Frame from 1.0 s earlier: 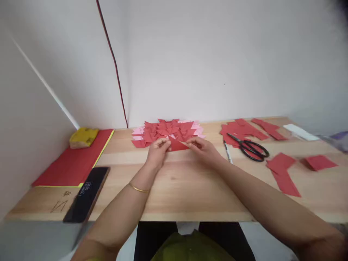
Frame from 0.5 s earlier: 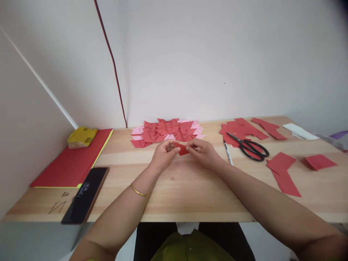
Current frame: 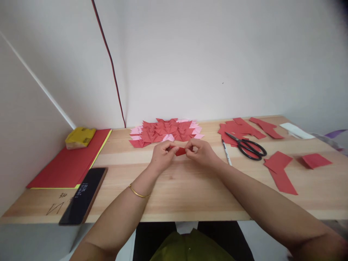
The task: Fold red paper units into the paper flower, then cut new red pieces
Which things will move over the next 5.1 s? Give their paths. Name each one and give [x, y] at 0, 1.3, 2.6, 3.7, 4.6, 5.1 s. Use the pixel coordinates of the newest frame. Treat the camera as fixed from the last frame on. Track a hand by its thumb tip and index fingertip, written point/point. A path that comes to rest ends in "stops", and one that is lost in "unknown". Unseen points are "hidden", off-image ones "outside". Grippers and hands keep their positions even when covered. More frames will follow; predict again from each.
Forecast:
red folded paper triangle: [181, 151] [181, 148] [180, 144] [188, 153] [184, 144] [176, 141]
left hand: [179, 148]/[179, 150] [180, 149]/[186, 148] [160, 140]/[161, 139] [180, 153]/[180, 155] [183, 151]/[182, 152] [175, 147]/[170, 151]
right hand: [188, 151]/[188, 153] [185, 148]/[184, 152] [191, 143]/[193, 146] [187, 143]/[190, 146] [185, 151]/[188, 153] [197, 144]/[197, 144]

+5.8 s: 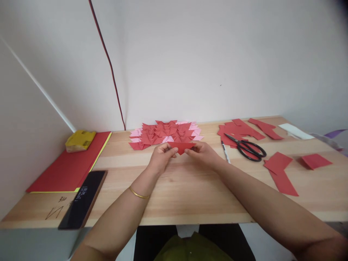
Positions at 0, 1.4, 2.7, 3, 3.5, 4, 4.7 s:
left hand: [179, 148]/[175, 151] [177, 148]/[173, 150] [180, 151]/[180, 150] [183, 156]/[184, 154] [178, 150]/[176, 153] [175, 146]/[173, 147] [171, 141]/[173, 148]
right hand: [185, 151]/[182, 150] [184, 151]/[182, 151] [185, 152]/[183, 149] [184, 156]/[180, 152] [190, 145]/[190, 142] [186, 150]/[184, 149] [183, 155]/[178, 152]

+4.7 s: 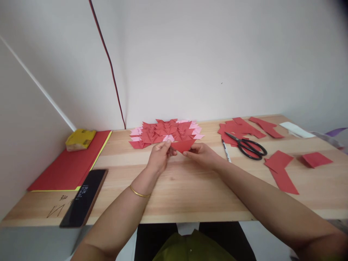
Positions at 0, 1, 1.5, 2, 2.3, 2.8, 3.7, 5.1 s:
left hand: [171, 140]/[174, 146] [183, 150]/[185, 151] [172, 143]/[171, 145] [173, 142]/[171, 150] [163, 137]/[164, 135] [177, 149]/[183, 149] [178, 148]/[177, 147] [184, 154]/[182, 156]
right hand: [184, 153]/[178, 150] [187, 151]/[186, 154] [194, 142]/[193, 140] [190, 144]/[191, 148] [192, 143]/[194, 146] [188, 148]/[187, 152] [191, 141]/[194, 146] [188, 155]/[187, 156]

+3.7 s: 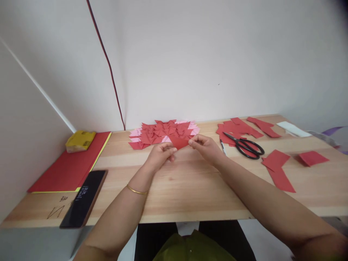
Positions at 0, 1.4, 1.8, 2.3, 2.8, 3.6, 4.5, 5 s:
red folded paper triangle: [179, 142] [182, 148] [172, 140] [177, 146] [180, 145] [180, 146] [180, 151] [171, 143]
left hand: [177, 148]/[176, 148] [182, 154]/[181, 156] [174, 145]/[171, 150] [183, 154]/[184, 150] [179, 148]/[177, 150] [178, 147]/[174, 150] [181, 150]/[184, 150] [168, 141]/[166, 143]
right hand: [190, 142]/[192, 146] [187, 155]/[186, 157] [192, 142]/[193, 143] [184, 150]/[185, 151] [182, 153]/[180, 154] [182, 153]/[177, 152] [185, 151]/[184, 154] [196, 139]/[197, 141]

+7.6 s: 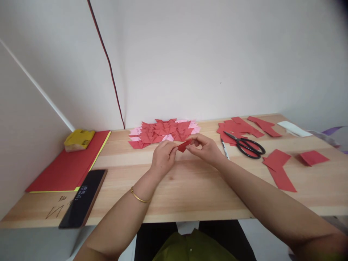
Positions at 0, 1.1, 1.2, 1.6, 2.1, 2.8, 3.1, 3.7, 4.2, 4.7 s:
left hand: [176, 149]/[181, 146] [174, 146]/[174, 150] [172, 145]/[172, 148] [182, 153]/[179, 155] [183, 153]/[183, 151] [180, 149]/[176, 152] [180, 151]/[178, 153] [182, 153]/[182, 152] [166, 143]/[165, 144] [175, 144]/[173, 144]
right hand: [187, 147]/[186, 142] [199, 139]/[199, 140] [199, 134]/[200, 137] [187, 146]/[187, 148] [185, 154]/[180, 151] [186, 148]/[186, 148] [185, 148]/[186, 151] [183, 152]/[179, 154] [184, 151]/[179, 152] [183, 150]/[179, 146]

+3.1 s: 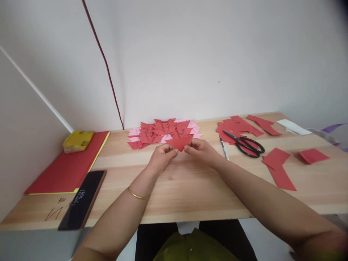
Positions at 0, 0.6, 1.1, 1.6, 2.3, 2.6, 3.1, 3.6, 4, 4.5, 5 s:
red folded paper triangle: [180, 144] [180, 144] [180, 144] [181, 143] [179, 147] [169, 143] [178, 148] [179, 141] [176, 139] [173, 137] [177, 142]
left hand: [179, 150]/[177, 153] [181, 153]/[181, 152] [165, 143]/[164, 144] [174, 144]/[172, 144] [173, 143]/[174, 147] [162, 138]/[162, 141] [170, 139]/[171, 146] [179, 146]/[178, 149] [177, 145]/[176, 149] [173, 143]/[171, 147] [177, 148]/[176, 146]
right hand: [184, 148]/[186, 151] [182, 152]/[178, 154] [183, 151]/[178, 152] [182, 150]/[178, 146] [190, 148]/[191, 149] [197, 138]/[197, 140] [184, 147]/[185, 150] [181, 147]/[178, 147] [186, 139]/[185, 146] [181, 145]/[180, 146] [177, 148]/[176, 148]

